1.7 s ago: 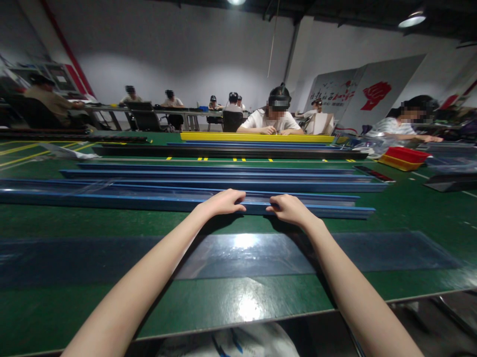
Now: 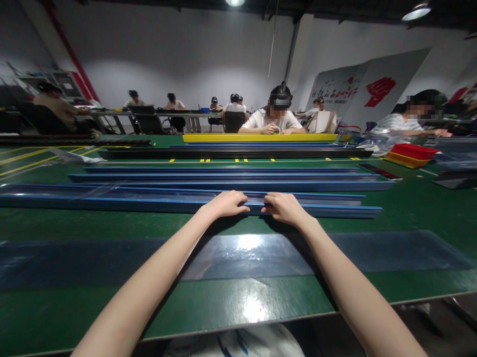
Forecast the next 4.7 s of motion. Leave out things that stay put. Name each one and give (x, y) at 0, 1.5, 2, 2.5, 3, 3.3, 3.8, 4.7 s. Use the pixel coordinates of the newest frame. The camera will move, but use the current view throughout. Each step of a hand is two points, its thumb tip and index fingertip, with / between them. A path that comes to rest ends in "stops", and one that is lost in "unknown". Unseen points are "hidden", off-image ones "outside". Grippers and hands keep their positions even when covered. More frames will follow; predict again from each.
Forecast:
long blue-edged clear plastic channel: (178, 202) (191, 202) (199, 202) stops
right hand: (263, 208)/(268, 209) (267, 209)/(272, 207) (277, 208)/(283, 208) (270, 209)/(276, 207) (270, 207)/(274, 207) (269, 208)/(271, 207) (269, 209)/(271, 208) (268, 209)/(267, 205)

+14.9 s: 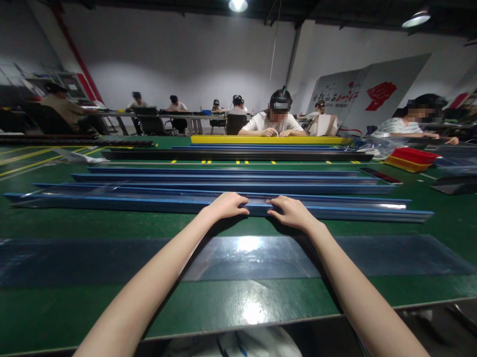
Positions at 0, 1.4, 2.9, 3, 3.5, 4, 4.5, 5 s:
left hand: (249, 212)/(243, 210) (249, 213)/(241, 207) (249, 212)/(251, 203) (249, 212)/(250, 204) (248, 213)/(243, 207) stops

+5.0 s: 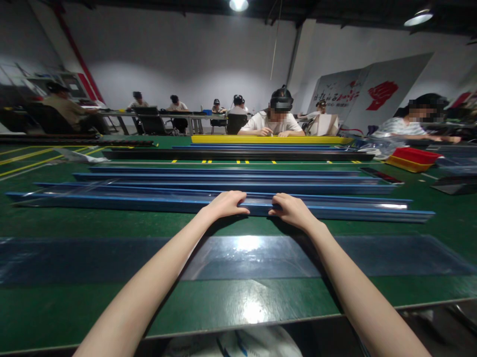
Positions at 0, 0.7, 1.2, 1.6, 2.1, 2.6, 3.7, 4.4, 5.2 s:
long blue-edged clear plastic channel: (220, 203) (223, 203) (235, 203) (244, 204) (243, 204) (246, 204) (254, 205) (257, 205) (260, 205)

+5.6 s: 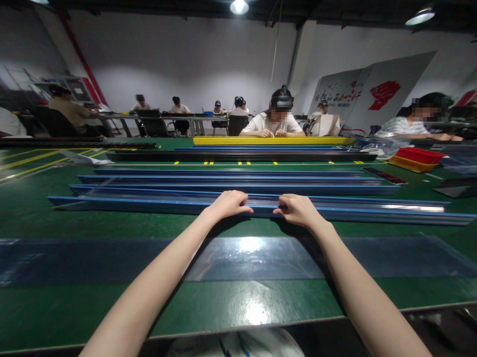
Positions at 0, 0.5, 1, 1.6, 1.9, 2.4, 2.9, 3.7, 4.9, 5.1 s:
right hand: (275, 210)/(281, 210) (275, 210)/(281, 210) (268, 211)/(273, 210) (269, 210)/(275, 211) (276, 211)/(282, 212) (275, 211)/(279, 211) (274, 211)/(276, 209) (274, 211)/(273, 208) stops

